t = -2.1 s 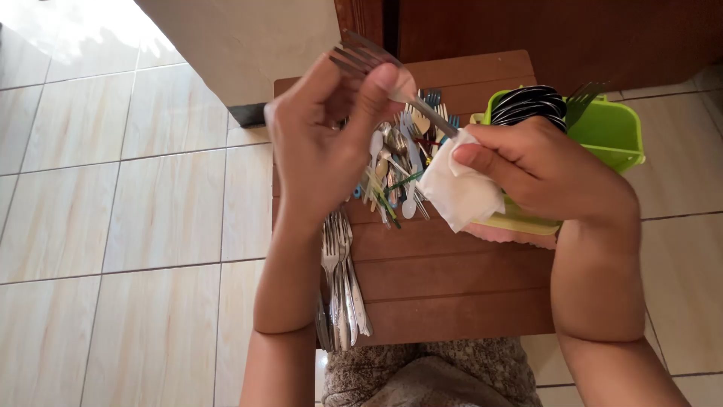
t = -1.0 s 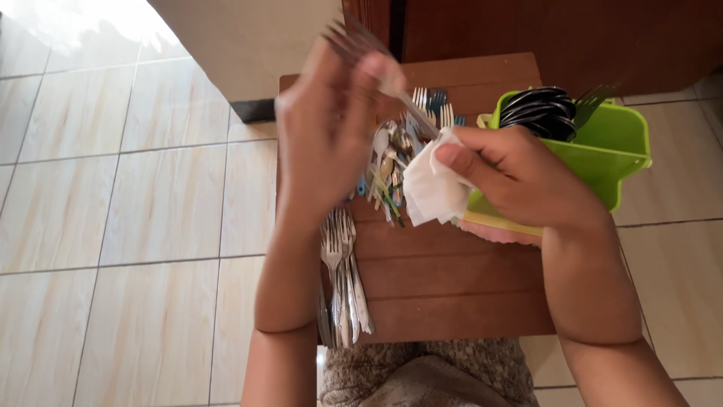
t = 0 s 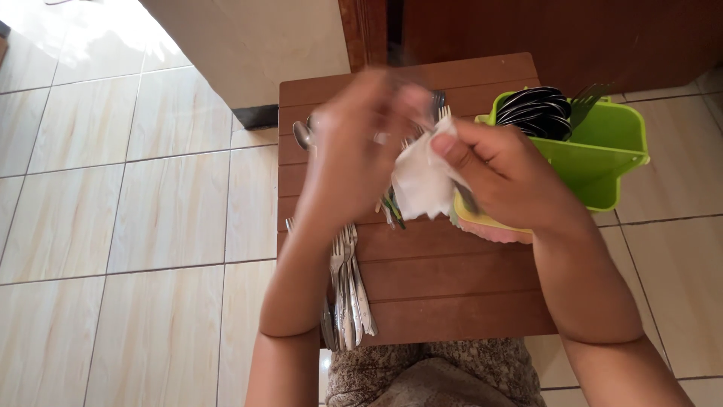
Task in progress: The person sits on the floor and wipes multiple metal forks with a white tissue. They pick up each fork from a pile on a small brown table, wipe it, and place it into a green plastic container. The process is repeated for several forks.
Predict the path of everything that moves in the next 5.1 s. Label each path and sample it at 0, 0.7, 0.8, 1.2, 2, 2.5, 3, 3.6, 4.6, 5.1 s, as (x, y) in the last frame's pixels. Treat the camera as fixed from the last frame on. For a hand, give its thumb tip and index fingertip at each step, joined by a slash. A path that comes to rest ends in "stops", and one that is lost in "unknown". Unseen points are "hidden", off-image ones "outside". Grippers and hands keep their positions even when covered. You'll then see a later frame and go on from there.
white tissue: (425, 175) (441, 162) (429, 173) (436, 177) (485, 104) (470, 125) (500, 101) (471, 123) (480, 119) (458, 172)
metal fork: (438, 136) (452, 135) (441, 128) (411, 90) (463, 129) (483, 147) (485, 165) (482, 141) (482, 140) (470, 160)
left hand: (405, 106)/(414, 110) (443, 100)/(412, 124) (424, 91)/(422, 96) (395, 68)/(402, 63) (470, 148)/(442, 166) (469, 173)/(471, 190) (483, 185)/(468, 201) (470, 168)/(472, 176) (479, 170)/(475, 176) (456, 136)/(456, 118)
right hand: (441, 142)/(453, 173) (451, 126)/(456, 160) (445, 139)/(440, 165) (449, 145)/(456, 176) (527, 103)/(486, 103) (487, 116)/(466, 132) (528, 89)/(511, 100) (490, 121)/(474, 131) (524, 123)/(497, 118) (466, 141)/(452, 167)

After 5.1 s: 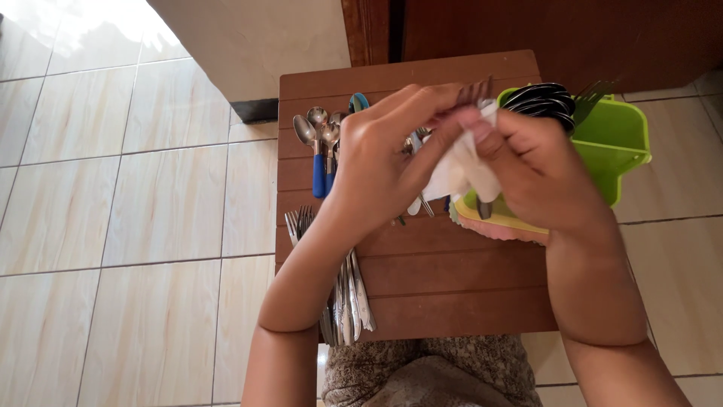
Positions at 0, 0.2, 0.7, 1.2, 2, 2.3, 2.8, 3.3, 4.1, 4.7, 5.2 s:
white tissue: (465, 161) (450, 167) (502, 214) (642, 175) (593, 117) (603, 116) (568, 132) (368, 231) (367, 228) (428, 135) (490, 84)
metal fork: (479, 147) (470, 153) (505, 136) (706, 42) (598, 88) hidden hidden hidden hidden hidden hidden
large metal fork: hidden hidden hidden hidden hidden hidden hidden hidden (330, 251) (388, 156) (495, 83)
left hand: (468, 120)/(467, 102) (457, 111)/(451, 112) (495, 101)/(481, 116) outside (576, 84)/(604, 74) (558, 93)/(588, 77) (535, 104)/(549, 89) (349, 239)/(336, 228) (340, 248)/(331, 251) (393, 168)/(387, 167) (486, 110)/(482, 114)
right hand: (475, 128)/(458, 155) (463, 137)/(458, 166) (521, 194)/(507, 213) (669, 152)/(637, 179) (605, 105)/(607, 124) (604, 106)/(609, 133) (577, 118)/(587, 152) (362, 224)/(373, 220) (357, 220)/(369, 218) (439, 117)/(438, 143) (505, 80)/(485, 77)

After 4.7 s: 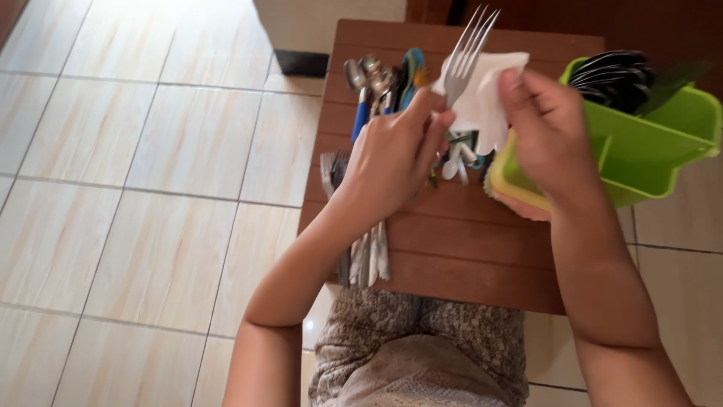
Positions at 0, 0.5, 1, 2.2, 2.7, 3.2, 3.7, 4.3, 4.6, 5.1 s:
white tissue: (488, 96) (570, 49) (593, 39) (576, 51) (697, 36) (549, 69) (674, 32) (561, 61) (613, 41) (558, 60)
large metal fork: (445, 107) (579, 44) (578, 76) (567, 81) (544, 96) (556, 67) (569, 109) (564, 61) (575, 90) (555, 66)
left hand: (448, 119)/(441, 119) (566, 68)/(559, 72) (571, 99)/(547, 105) (552, 102)/(551, 104) (537, 109)/(516, 114) (534, 87)/(525, 86) (554, 125)/(540, 132) (548, 89)/(551, 87) (576, 99)/(557, 106) (545, 89)/(545, 89)
right hand: (506, 77)/(495, 107) (588, 45)/(565, 40) (647, 10)/(611, 52) (613, 30)/(579, 34) outside (574, 54)/(547, 78) outside/(698, 14) (583, 39)/(558, 57) (667, 11)/(630, 40) (586, 58)/(561, 73)

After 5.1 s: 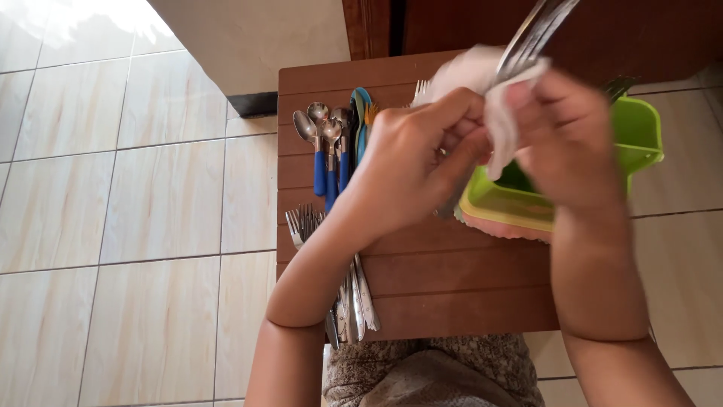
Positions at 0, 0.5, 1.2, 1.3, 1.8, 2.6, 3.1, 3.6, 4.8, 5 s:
white tissue: (491, 96) (557, 61) (505, 126) (490, 141) (515, 162) (486, 165) (493, 165) (474, 141) (461, 145) (449, 149)
large metal fork: (488, 107) (514, 124) (517, 113) (502, 118) (464, 117) (487, 122) (471, 123) (478, 105) (468, 105) (437, 96)
left hand: (482, 137)/(482, 137) (508, 140)/(495, 143) (494, 120)/(472, 39) (486, 129)/(481, 92) (417, 86)/(405, 95) (474, 109)/(451, 114) (451, 104)/(444, 93) (481, 92)/(481, 87) (472, 79)/(452, 107) (435, 54)/(422, 83)
right hand: (517, 94)/(498, 105) (607, 32)/(568, 41) (510, 106)/(518, 139) (490, 125)/(488, 143) (520, 141)/(564, 165) (490, 141)/(520, 171) (498, 143)/(513, 172) (480, 113)/(507, 147) (467, 109)/(459, 131) (455, 129)/(461, 152)

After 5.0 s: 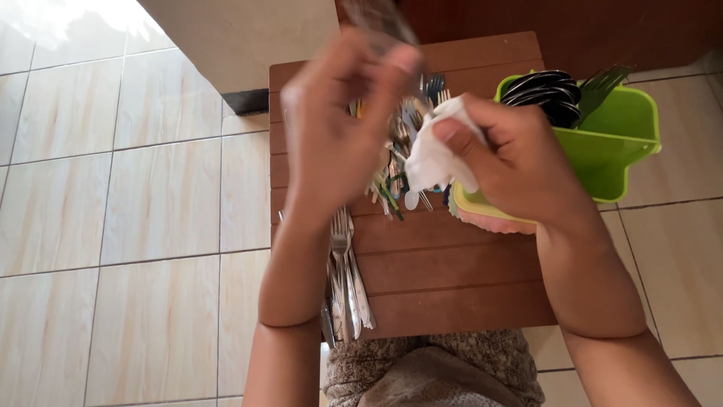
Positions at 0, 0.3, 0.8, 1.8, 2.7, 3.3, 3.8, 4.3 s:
white tissue: (435, 149) (427, 176) (422, 171) (429, 172) (425, 180) (470, 128) (508, 103) (492, 107)
large metal fork: (418, 96) (347, 80) (360, 85) (371, 82) (369, 86) (471, 98) (466, 99) (477, 114)
left hand: (410, 54)/(399, 84) (305, 25)/(296, 67) (323, 29)/(305, 76) (342, 31)/(318, 78) (344, 29)/(316, 83) (476, 103)/(481, 82) (479, 103)/(481, 102) (473, 122)/(481, 118)
right hand: (440, 128)/(447, 151) (424, 154)/(468, 174) (428, 165)/(462, 175) (434, 164)/(456, 178) (418, 164)/(467, 180) (464, 102)/(464, 113) (526, 81)/(480, 65) (494, 91)/(467, 69)

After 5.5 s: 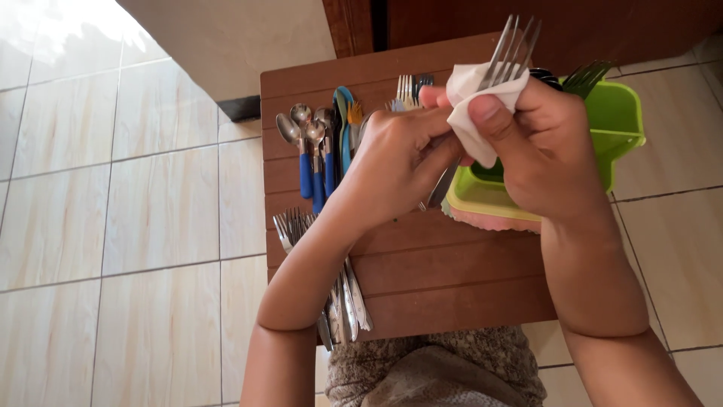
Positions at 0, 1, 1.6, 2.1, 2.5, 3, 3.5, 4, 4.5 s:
white tissue: (479, 107) (493, 113) (533, 94) (485, 128) (431, 160) (433, 155) (416, 171) (467, 196) (641, 158)
large metal fork: (477, 119) (483, 116) (467, 119) (488, 105) (421, 126) (429, 126) (396, 123) (446, 133) (639, 94)
left hand: (456, 141)/(465, 160) (466, 141)/(468, 163) (486, 141)/(469, 140) (456, 111)/(446, 68) (410, 83)/(409, 85) (421, 82)/(400, 111) (378, 61)/(379, 68) (434, 74)/(429, 88) (674, 24)/outside
right hand: (476, 103)/(447, 93) (498, 88)/(461, 92) (559, 66)/(490, 63) (481, 103)/(455, 128) (426, 148)/(409, 181) (429, 130)/(416, 159) (406, 159)/(393, 178) (460, 184)/(444, 196) (635, 138)/(609, 133)

